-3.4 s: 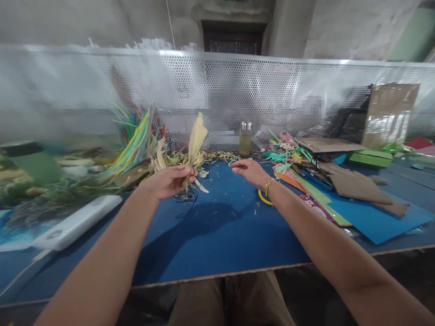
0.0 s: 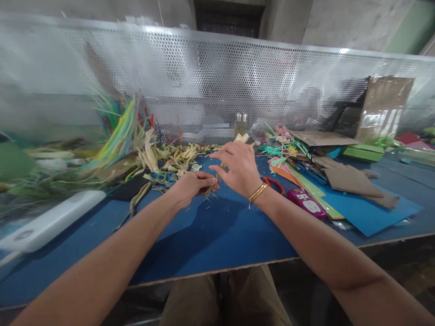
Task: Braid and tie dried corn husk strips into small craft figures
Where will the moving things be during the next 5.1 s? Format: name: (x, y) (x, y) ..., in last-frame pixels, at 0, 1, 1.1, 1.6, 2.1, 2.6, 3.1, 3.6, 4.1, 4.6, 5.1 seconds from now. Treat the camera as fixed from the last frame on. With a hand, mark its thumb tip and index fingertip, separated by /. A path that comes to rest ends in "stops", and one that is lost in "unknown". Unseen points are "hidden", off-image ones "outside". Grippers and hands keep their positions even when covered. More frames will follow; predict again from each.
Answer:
pale yellow corn husk bundle: (222, 165) (210, 149) (211, 150) (215, 166) (218, 154) (223, 152) (217, 149) (226, 156) (229, 152) (233, 156) (221, 149)
left hand: (218, 182)/(217, 184) (208, 169)/(207, 171) (209, 170)/(207, 173) (211, 180)/(210, 186) (212, 172)/(210, 174) (213, 173)/(213, 170) (210, 171)/(207, 167) (214, 177)/(213, 180) (215, 177)/(214, 177) (219, 183)/(218, 184) (212, 173)/(212, 168)
right hand: (213, 166)/(213, 165) (214, 174)/(215, 176) (213, 176)/(214, 180) (207, 174)/(208, 178) (213, 179)/(214, 178) (217, 173)/(217, 174) (217, 175)/(218, 177) (212, 172)/(213, 178) (217, 171)/(211, 166) (219, 178)/(215, 178) (220, 175)/(220, 176)

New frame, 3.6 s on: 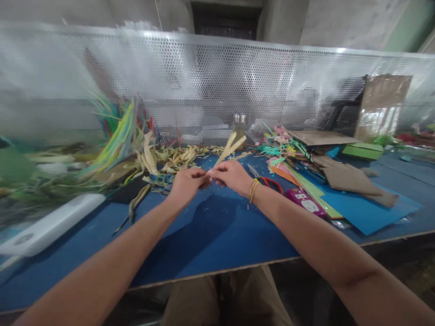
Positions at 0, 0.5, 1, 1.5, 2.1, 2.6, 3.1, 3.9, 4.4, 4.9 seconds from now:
pale yellow corn husk bundle: (223, 157) (226, 153) (229, 157) (218, 151) (212, 150) (208, 153) (210, 153) (204, 153) (212, 160) (210, 172)
left hand: (211, 178)/(211, 181) (213, 178)/(212, 178) (216, 184)/(216, 185) (209, 174)/(209, 169) (212, 175)/(209, 172) (211, 175)/(207, 172) (210, 175)/(207, 172) (209, 177)/(207, 173) (212, 182)/(209, 176) (217, 185)/(213, 184)
right hand: (209, 173)/(211, 179) (214, 172)/(209, 167) (216, 179)/(212, 179) (218, 176)/(217, 177) (217, 177)/(218, 176) (218, 177)/(217, 171) (215, 174)/(216, 174) (215, 172)/(212, 174) (213, 178)/(214, 180) (212, 176)/(216, 180)

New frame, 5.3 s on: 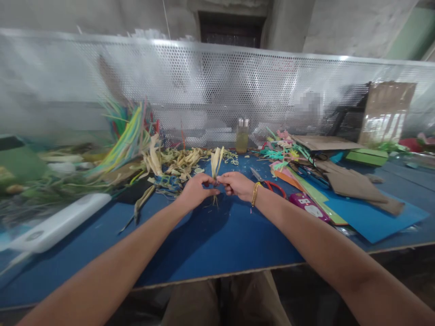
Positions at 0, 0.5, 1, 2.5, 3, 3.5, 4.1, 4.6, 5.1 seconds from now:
pale yellow corn husk bundle: (215, 171) (218, 174) (217, 178) (214, 182) stops
left hand: (219, 192)/(216, 187) (217, 193)/(214, 189) (220, 197)/(216, 185) (217, 184)/(212, 191) (215, 183)/(211, 184) (216, 188)/(210, 182) (216, 189)/(214, 190) (216, 192)/(211, 196) (217, 190)/(214, 193)
right hand: (216, 179)/(222, 183) (215, 182)/(220, 186) (213, 184)/(220, 187) (215, 188)/(218, 187) (215, 188)/(217, 190) (216, 187)/(218, 191) (217, 186)/(216, 186) stops

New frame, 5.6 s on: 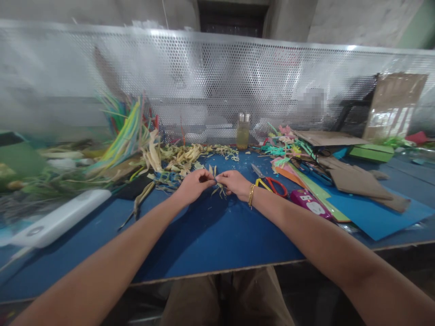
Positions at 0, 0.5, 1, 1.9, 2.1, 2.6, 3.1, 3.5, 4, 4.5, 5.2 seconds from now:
left hand: (216, 183)/(213, 182) (216, 180)/(218, 180) (212, 176)/(211, 177) (216, 182)/(214, 172) (215, 182)/(213, 171) (215, 178)/(213, 172) (213, 177)/(212, 175) (213, 178)/(217, 178) (213, 175)/(212, 177) stops

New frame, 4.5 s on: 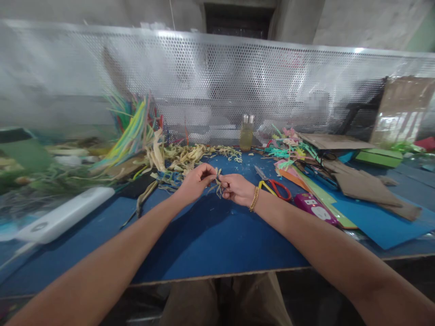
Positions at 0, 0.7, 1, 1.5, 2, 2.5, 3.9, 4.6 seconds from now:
right hand: (217, 178)/(223, 182) (216, 178)/(221, 182) (216, 177)/(221, 183) (219, 179)/(223, 182) (224, 184)/(223, 184) (228, 189)/(230, 190) (224, 181)/(223, 182) (223, 181)/(220, 181)

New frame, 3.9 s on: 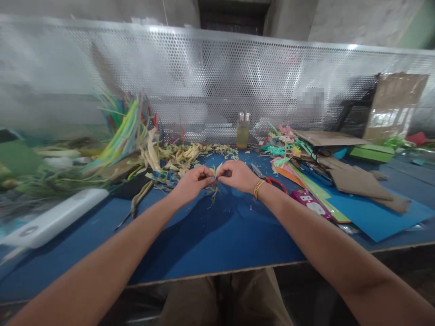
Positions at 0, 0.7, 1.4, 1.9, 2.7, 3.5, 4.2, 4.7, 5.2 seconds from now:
pale yellow corn husk bundle: (214, 178) (213, 178) (213, 177) (213, 176) (218, 177) (220, 179) (207, 159) (202, 153) (201, 149)
left hand: (217, 180)/(213, 181) (211, 181)/(214, 179) (213, 177)/(216, 172) (213, 176)/(213, 175) (214, 175)/(210, 177) (219, 183)/(216, 183) (213, 172)/(211, 177) (210, 169)/(210, 173) (210, 168)/(206, 173)
right hand: (220, 179)/(219, 180) (219, 179)/(216, 180) (217, 179)/(218, 178) (218, 178)/(220, 180) (219, 172)/(224, 172) (217, 175)/(226, 179) (211, 177)/(217, 175) (210, 179)/(212, 183) (213, 177)/(215, 180)

